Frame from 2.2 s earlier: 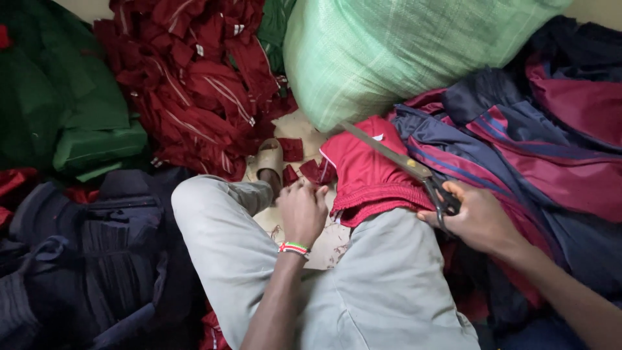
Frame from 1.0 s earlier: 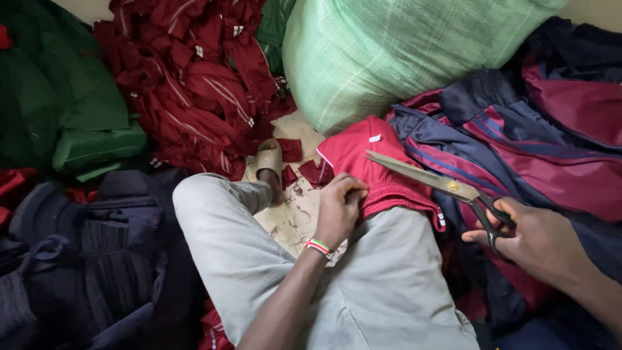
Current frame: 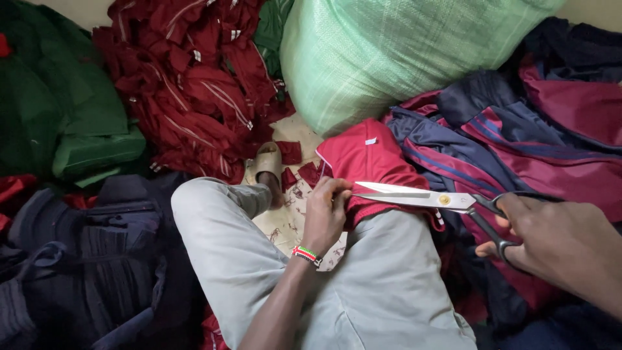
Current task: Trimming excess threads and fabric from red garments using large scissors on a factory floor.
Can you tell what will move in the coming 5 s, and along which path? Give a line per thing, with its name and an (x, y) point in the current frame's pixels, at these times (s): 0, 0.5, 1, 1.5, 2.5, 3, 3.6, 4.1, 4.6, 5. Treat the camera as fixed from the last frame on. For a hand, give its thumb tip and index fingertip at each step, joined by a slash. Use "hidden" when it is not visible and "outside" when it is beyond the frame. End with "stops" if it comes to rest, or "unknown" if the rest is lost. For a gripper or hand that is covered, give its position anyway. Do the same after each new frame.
large black-handled scissors: (444, 200) (432, 196) (410, 187) (421, 183) (378, 118) (446, 200) (456, 203) (438, 196) (298, 134) (310, 138)
red track pants with white stripes: (374, 170) (376, 170) (374, 167) (378, 187) (394, 247) (394, 252) (394, 252) (393, 252) (369, 244) (372, 217)
left hand: (346, 193)/(350, 188) (353, 195)/(349, 191) (335, 200)/(333, 188) (338, 233)/(341, 227) (366, 168)/(373, 170) (357, 172)/(362, 170) (354, 171)/(361, 171) (347, 174)/(354, 173) (310, 203)/(307, 197) (245, 191)/(240, 175)
right hand: (482, 255)/(518, 221) (498, 230)/(507, 207) (466, 216)/(469, 207) (441, 247)/(450, 230) (390, 172)/(402, 162) (460, 247)/(491, 236) (486, 248)/(521, 239) (483, 243)/(490, 225) (310, 188)/(329, 177) (310, 157)/(315, 154)

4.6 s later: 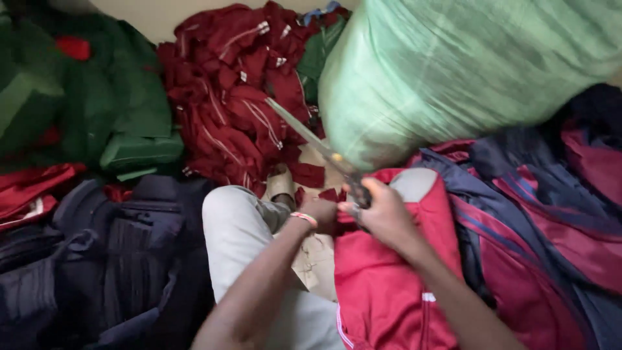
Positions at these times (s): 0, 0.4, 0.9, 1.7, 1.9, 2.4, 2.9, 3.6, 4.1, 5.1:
large black-handled scissors: (335, 159) (343, 164) (317, 139) (318, 172) (326, 200) (324, 186) (356, 128) (370, 123) (333, 134) (333, 134)
red track pants with white stripes: (389, 277) (395, 250) (391, 252) (402, 233) (401, 223) (410, 224) (399, 262) (405, 251) (383, 254) (416, 249)
left hand: (333, 226)/(331, 220) (274, 205)/(272, 190) (319, 195)/(298, 157) (280, 158)/(282, 154) (278, 147)/(281, 146) (295, 148)/(298, 149) (358, 235)/(359, 220) (329, 200)/(332, 191) (325, 187)/(321, 159) (357, 170)/(360, 176)
right hand: (339, 212)/(358, 204) (341, 183)/(346, 181) (306, 185)/(322, 179) (317, 208)/(332, 216) (339, 227)/(341, 238) (332, 211)/(334, 223) (347, 155)/(358, 169) (353, 163)/(371, 170) (326, 182)/(340, 175) (341, 185)/(350, 178)

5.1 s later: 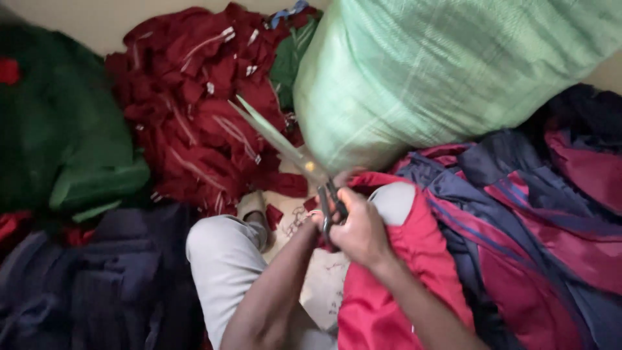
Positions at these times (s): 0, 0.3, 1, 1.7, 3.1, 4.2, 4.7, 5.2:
large black-handled scissors: (308, 166) (325, 162) (327, 138) (337, 133) (350, 235) (397, 244) outside outside
red track pants with white stripes: (403, 267) (423, 260) (384, 290) (386, 283) (396, 253) (387, 293) (411, 339) (346, 311)
left hand: (337, 187)/(341, 193) (350, 186)/(346, 188) (317, 193)/(312, 179) (296, 178)/(299, 177) (299, 163)/(303, 166) outside/(373, 346) outside (290, 293)/(305, 273)
right hand: (321, 222)/(331, 214) (330, 211)/(334, 197) (334, 196)/(340, 192) (326, 187)/(338, 191) (359, 264)/(358, 296) (415, 333)/(426, 321) outside outside

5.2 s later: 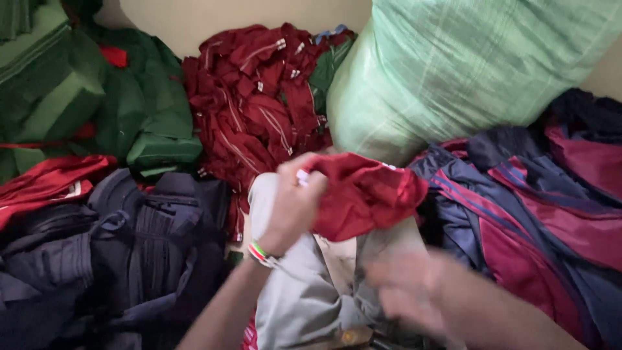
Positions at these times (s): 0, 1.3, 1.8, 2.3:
red track pants with white stripes: (362, 194) (408, 204) (321, 192) (334, 215)
left hand: (324, 176)/(336, 166) (392, 267)/(405, 257) (220, 149)/(225, 159) (297, 213)/(305, 192)
right hand: (388, 283)/(383, 281) (516, 212)/(508, 188) unknown

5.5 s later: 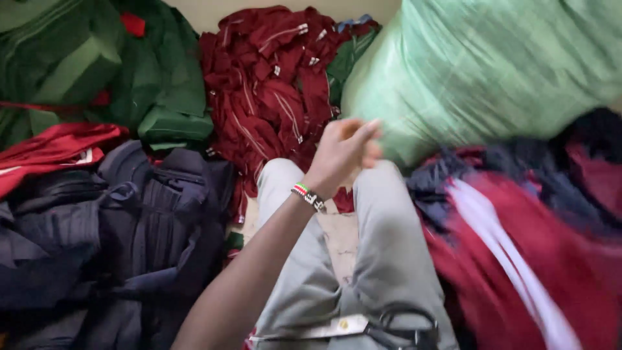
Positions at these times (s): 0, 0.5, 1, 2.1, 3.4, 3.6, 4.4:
large black-handled scissors: (350, 325) (350, 325) (350, 325) (350, 325) (428, 254) (378, 187) (337, 161)
red track pants with white stripes: hidden hidden (266, 51) (358, 142) (277, 198) (271, 207) (244, 235)
left hand: (374, 134)/(380, 144) (351, 149)/(347, 156) (334, 136)/(334, 141) (368, 200)/(357, 152) (235, 186)/(233, 187) (220, 203)/(217, 200) (306, 226)/(309, 190)

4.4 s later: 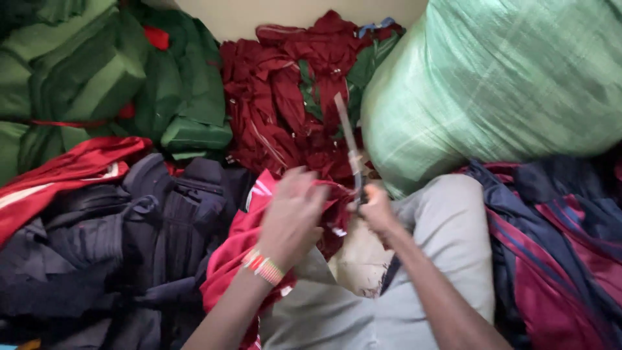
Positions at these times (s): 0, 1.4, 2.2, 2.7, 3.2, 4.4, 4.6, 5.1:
large black-handled scissors: (355, 161) (347, 180) (358, 160) (379, 164) (354, 184) (453, 74) (511, 29) (397, 166)
red track pants with white stripes: (255, 238) (292, 197) (302, 202) (300, 188) (289, 207) (397, 180) (420, 145) (350, 187)
left hand: (318, 234)/(322, 196) (304, 138)/(309, 142) (317, 142)/(316, 141) (304, 128)/(302, 123) (262, 221)/(261, 223) (409, 216)/(403, 149) (392, 241)/(384, 213) (347, 146)/(349, 130)
right hand: (352, 208)/(354, 199) (365, 214)/(373, 231) (356, 199)/(372, 210) (368, 192)/(379, 208) (343, 213)/(361, 220) (411, 158)/(422, 148) (448, 85)/(465, 84) (381, 226)/(395, 213)

